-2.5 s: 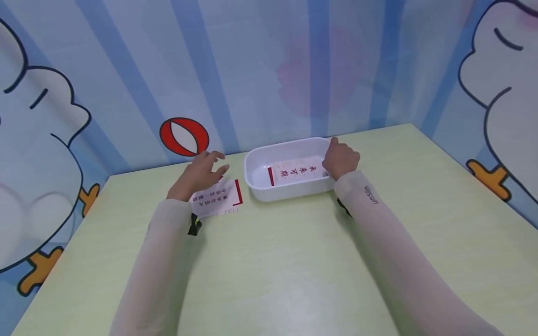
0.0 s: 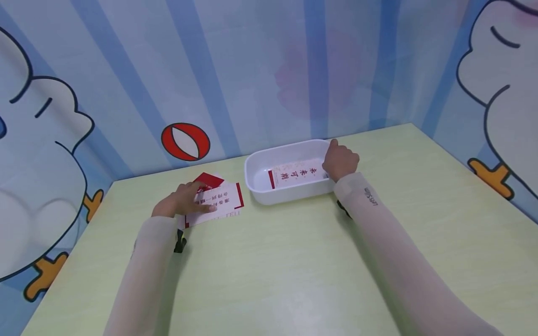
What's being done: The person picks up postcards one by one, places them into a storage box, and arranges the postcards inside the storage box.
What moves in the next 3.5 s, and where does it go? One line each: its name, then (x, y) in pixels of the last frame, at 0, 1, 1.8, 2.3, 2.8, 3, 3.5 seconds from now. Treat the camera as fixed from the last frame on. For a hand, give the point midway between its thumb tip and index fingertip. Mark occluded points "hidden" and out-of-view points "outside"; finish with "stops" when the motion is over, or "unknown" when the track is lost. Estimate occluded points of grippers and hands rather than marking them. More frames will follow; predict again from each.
white postcard with two lines of red text: (211, 201) (214, 198) (217, 189) (217, 185) (214, 178) (221, 175) hidden
left hand: (213, 197) (217, 191) (218, 181) (211, 173) (210, 167) (214, 165) unknown

